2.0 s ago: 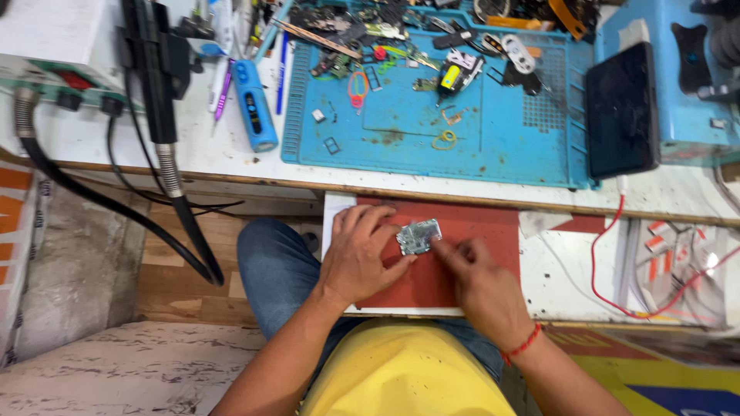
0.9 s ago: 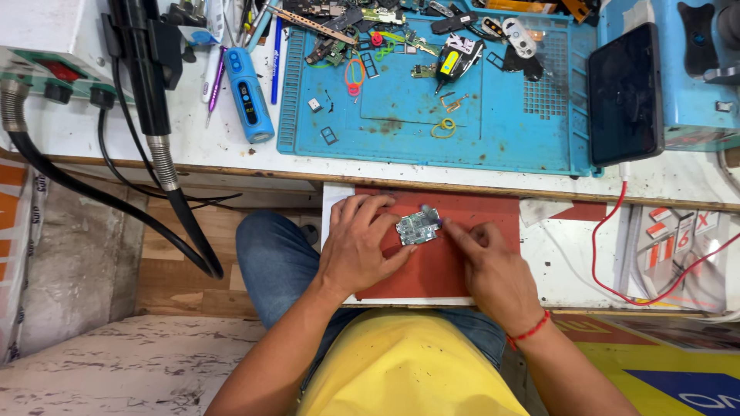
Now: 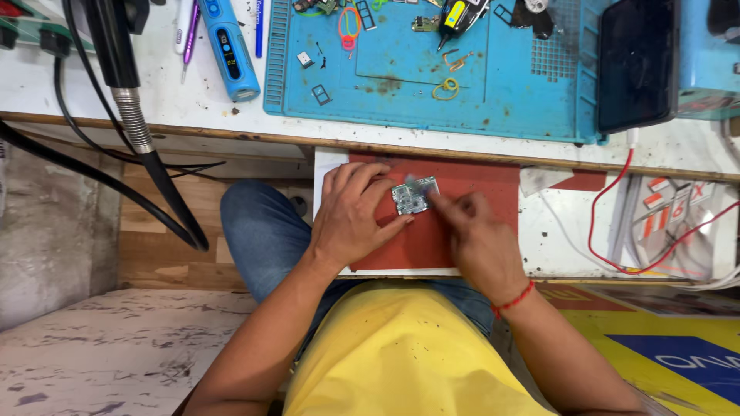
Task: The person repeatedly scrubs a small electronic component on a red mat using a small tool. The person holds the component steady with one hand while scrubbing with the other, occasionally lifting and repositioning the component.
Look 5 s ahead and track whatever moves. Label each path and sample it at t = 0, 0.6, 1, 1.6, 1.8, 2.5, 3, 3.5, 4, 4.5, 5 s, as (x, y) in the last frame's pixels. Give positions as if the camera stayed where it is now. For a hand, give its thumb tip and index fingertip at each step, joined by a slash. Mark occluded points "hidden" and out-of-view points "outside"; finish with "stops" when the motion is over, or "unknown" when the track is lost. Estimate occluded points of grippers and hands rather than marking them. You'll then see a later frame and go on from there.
small cleaning brush: (417, 187) (407, 206) (435, 177) (403, 206) (414, 197) (419, 194) (406, 204) (423, 191) (414, 199) (431, 184) (422, 198)
right hand: (456, 231)/(431, 196) (452, 239)/(424, 208) (468, 225)/(449, 192) (448, 238)/(419, 209) (457, 237)/(429, 200) (463, 237)/(433, 204) (452, 243)/(419, 211) (460, 234)/(436, 200) (452, 238)/(424, 203) (463, 239)/(444, 198) (460, 242)/(435, 203)

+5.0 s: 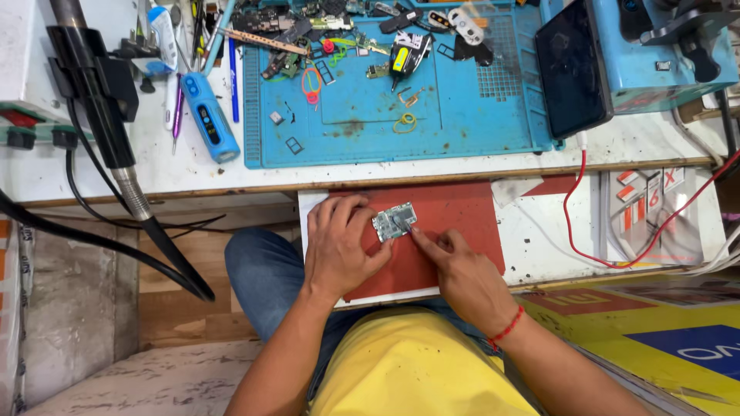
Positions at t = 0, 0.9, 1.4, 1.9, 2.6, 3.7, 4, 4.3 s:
small cleaning brush: (401, 222) (403, 210) (393, 224) (394, 224) (402, 206) (401, 218) (404, 215) (390, 225)
right hand: (444, 258)/(415, 225) (446, 249)/(417, 217) (440, 259)/(408, 229) (438, 253)/(406, 224) (438, 243)/(413, 214) (442, 247)/(412, 220) (439, 248)/(413, 221) (436, 255)/(404, 225)

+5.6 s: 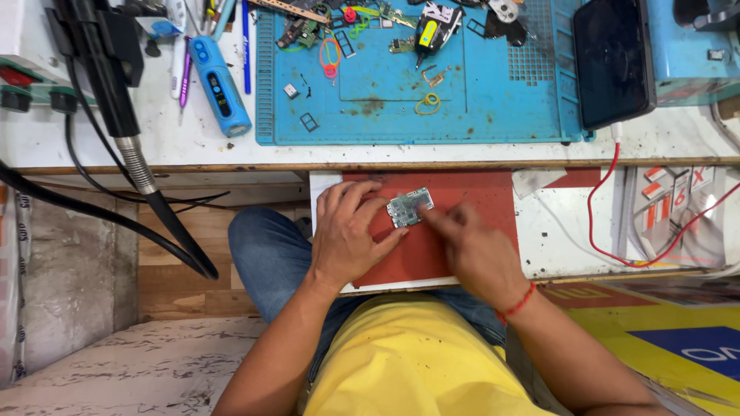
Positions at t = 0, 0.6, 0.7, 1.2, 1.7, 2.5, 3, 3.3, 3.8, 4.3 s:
small cleaning brush: (410, 206) (404, 215) (421, 198) (422, 189) (419, 186) (399, 211) (402, 215) (421, 194) (421, 210) (400, 215)
right hand: (451, 239)/(422, 211) (452, 244)/(420, 215) (465, 236)/(435, 203) (462, 233)/(436, 198) (457, 228)/(431, 195) (445, 239)/(411, 213) (449, 248)/(416, 218) (459, 238)/(433, 203) (461, 247)/(433, 212) (452, 250)/(414, 220)

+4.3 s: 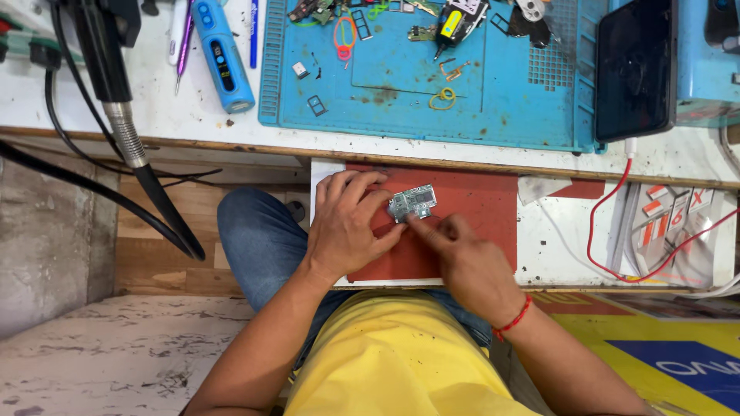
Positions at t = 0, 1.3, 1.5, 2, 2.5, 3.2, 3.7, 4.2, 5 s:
small cleaning brush: (401, 210) (427, 188) (423, 207) (421, 192) (428, 206) (420, 197) (413, 210) (410, 206) (398, 217)
right hand: (450, 250)/(415, 217) (466, 231)/(440, 197) (464, 244)/(434, 211) (464, 241)/(437, 201) (466, 243)/(438, 202) (463, 243)/(437, 208) (459, 248)/(428, 214) (453, 244)/(422, 209) (441, 244)/(411, 213)

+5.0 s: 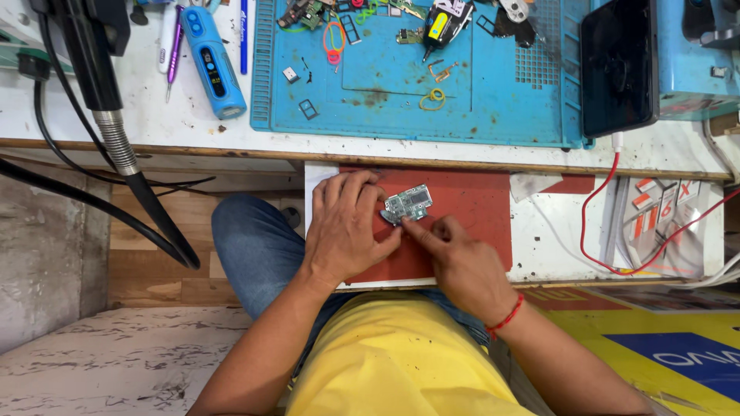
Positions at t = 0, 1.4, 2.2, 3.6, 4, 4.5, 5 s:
small cleaning brush: (393, 218) (404, 209) (406, 206) (398, 199) (409, 205) (420, 205) (420, 195)
right hand: (436, 244)/(406, 214) (449, 247)/(420, 216) (447, 241)/(418, 211) (444, 240)/(415, 206) (446, 239)/(418, 205) (459, 238)/(429, 206) (456, 237)/(433, 201)

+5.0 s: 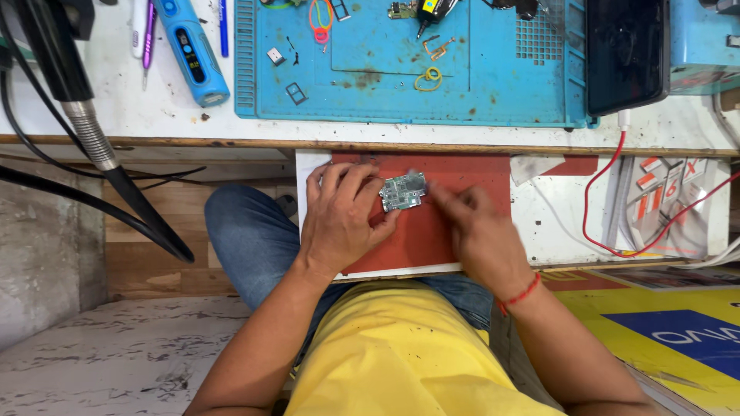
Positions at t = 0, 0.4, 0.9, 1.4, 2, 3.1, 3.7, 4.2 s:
small cleaning brush: (419, 181) (422, 195) (421, 186) (417, 180) (397, 201) (421, 182) (404, 197) (398, 207)
right hand: (456, 224)/(432, 188) (462, 230)/(434, 194) (462, 228)/(432, 189) (455, 222)/(430, 189) (440, 236)/(409, 204) (458, 224)/(433, 190) (446, 230)/(416, 198) (446, 240)/(411, 209)

